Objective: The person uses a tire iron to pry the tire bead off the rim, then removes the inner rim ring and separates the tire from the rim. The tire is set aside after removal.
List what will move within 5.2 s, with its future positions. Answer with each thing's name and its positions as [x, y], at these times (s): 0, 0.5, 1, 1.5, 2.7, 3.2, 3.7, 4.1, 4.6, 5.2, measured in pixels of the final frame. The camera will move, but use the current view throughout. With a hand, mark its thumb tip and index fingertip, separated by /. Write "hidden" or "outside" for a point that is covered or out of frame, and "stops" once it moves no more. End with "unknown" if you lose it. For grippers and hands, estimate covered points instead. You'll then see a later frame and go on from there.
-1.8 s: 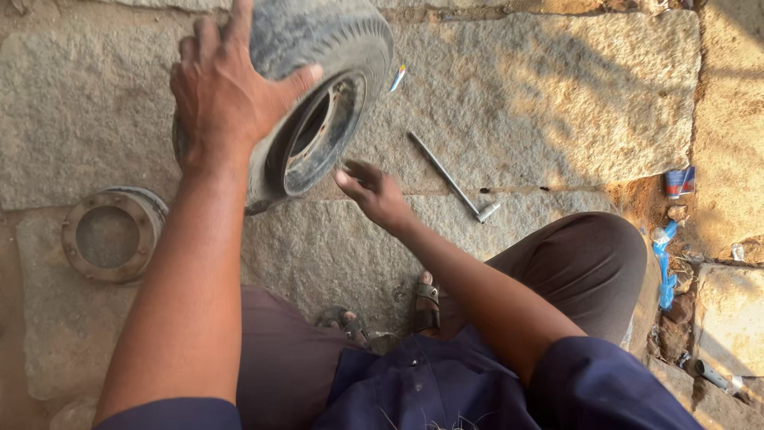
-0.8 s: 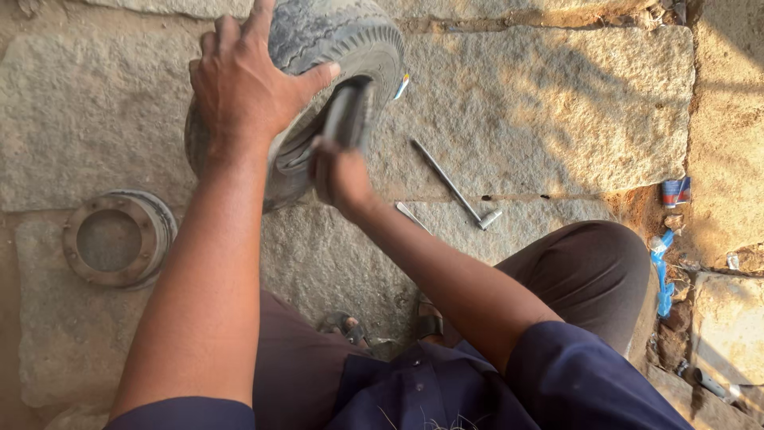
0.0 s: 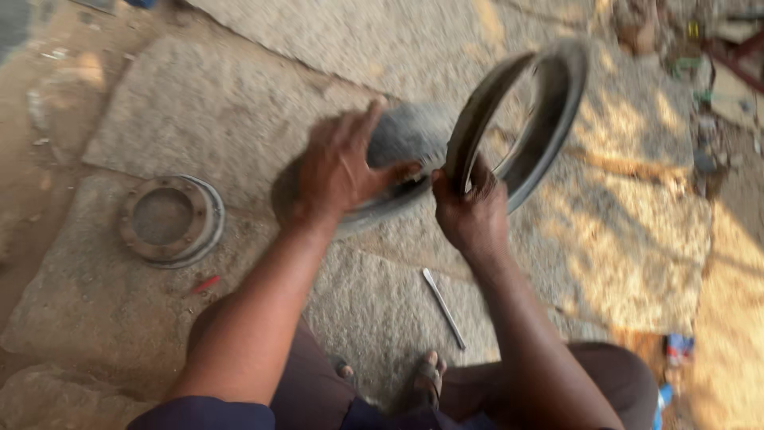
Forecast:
small worn black tire: [376, 165] [330, 204] [325, 207] [327, 208] [374, 188] [374, 185] [373, 186] [373, 174] [351, 159] [343, 165]
dished metal rim half: [519, 129] [299, 75] [127, 207] [128, 218] [146, 206] stops
flat steel tire iron: [444, 308] [444, 308] [444, 308] [444, 308] [426, 300] [443, 299] [462, 311] [455, 301] [454, 297] [446, 304]
L-shaped socket wrench: [468, 271] [468, 271] [468, 271] [468, 271] [468, 271] [468, 271] [499, 277] [485, 268] stops
left hand: [404, 161]/[365, 91] [232, 91]/[244, 84] [117, 230]/[105, 235] [87, 243]/[80, 259] [375, 221]/[346, 133] [377, 214]/[347, 124] [368, 216]/[340, 127] [367, 187]/[320, 106] [362, 153]/[280, 106] [361, 165]/[273, 122]
right hand: [440, 178]/[454, 154] [289, 163]/[279, 119] [285, 152]/[317, 104] [302, 163]/[330, 141] [433, 308]/[438, 302] [445, 287]/[444, 295] [468, 287]/[465, 300] [449, 292]/[446, 301] [455, 297]/[461, 298] [413, 233]/[414, 227]

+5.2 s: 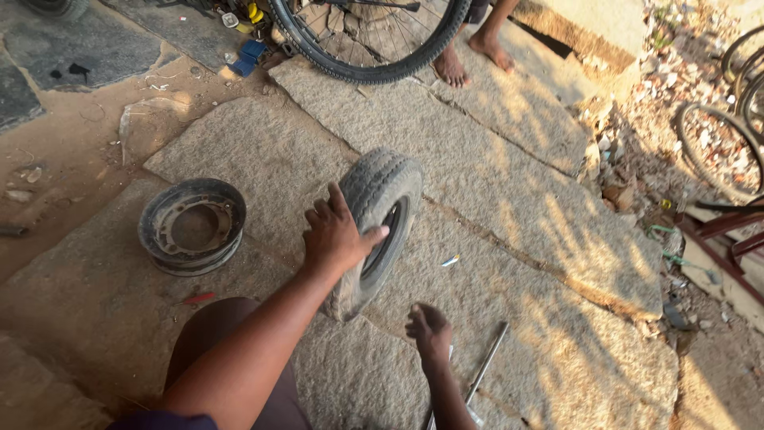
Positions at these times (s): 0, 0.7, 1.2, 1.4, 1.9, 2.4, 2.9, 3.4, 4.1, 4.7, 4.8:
small worn black tire: [372, 229] [378, 277] [368, 271] [366, 272] [358, 269] [373, 277] [379, 287] [394, 271] stops
left hand: [387, 233]/[328, 185] [364, 223]/[387, 245] [370, 233]/[398, 252] [366, 230]/[400, 245] [354, 228]/[389, 238] [381, 253]/[398, 256] [388, 267]/[397, 272] [392, 270]/[390, 277] [383, 247]/[379, 242] [386, 270]/[381, 267] [385, 282]/[379, 278]
right hand: [416, 306]/[417, 303] [379, 257]/[412, 228] [378, 242]/[409, 217] [375, 241]/[405, 216] [364, 239]/[396, 212] [364, 244]/[395, 213] [369, 251]/[400, 219] [380, 248]/[412, 219] [393, 249]/[423, 222] [379, 244]/[408, 217] [381, 234]/[410, 209]

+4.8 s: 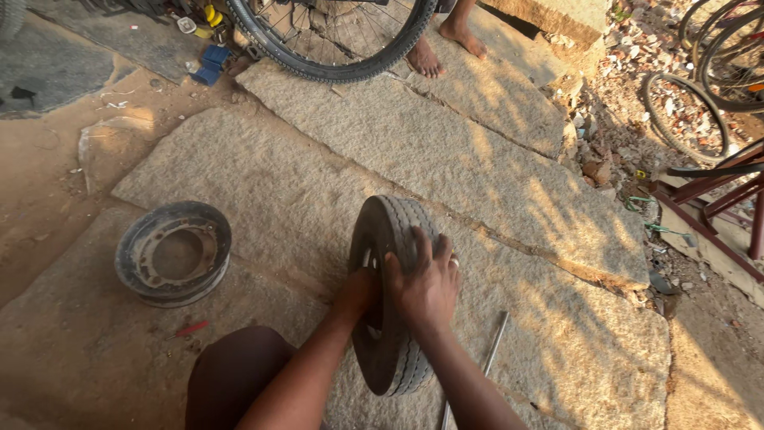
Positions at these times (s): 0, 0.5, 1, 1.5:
small worn black tire: [395, 295] [392, 300] [381, 291] [380, 291]
left hand: [384, 298]/[376, 293] [366, 264]/[367, 265] [365, 252]/[374, 257] [374, 265]/[379, 263]
right hand: [389, 261]/[417, 230] [389, 261]/[416, 231] [382, 281]/[406, 243] [366, 258]/[394, 228]

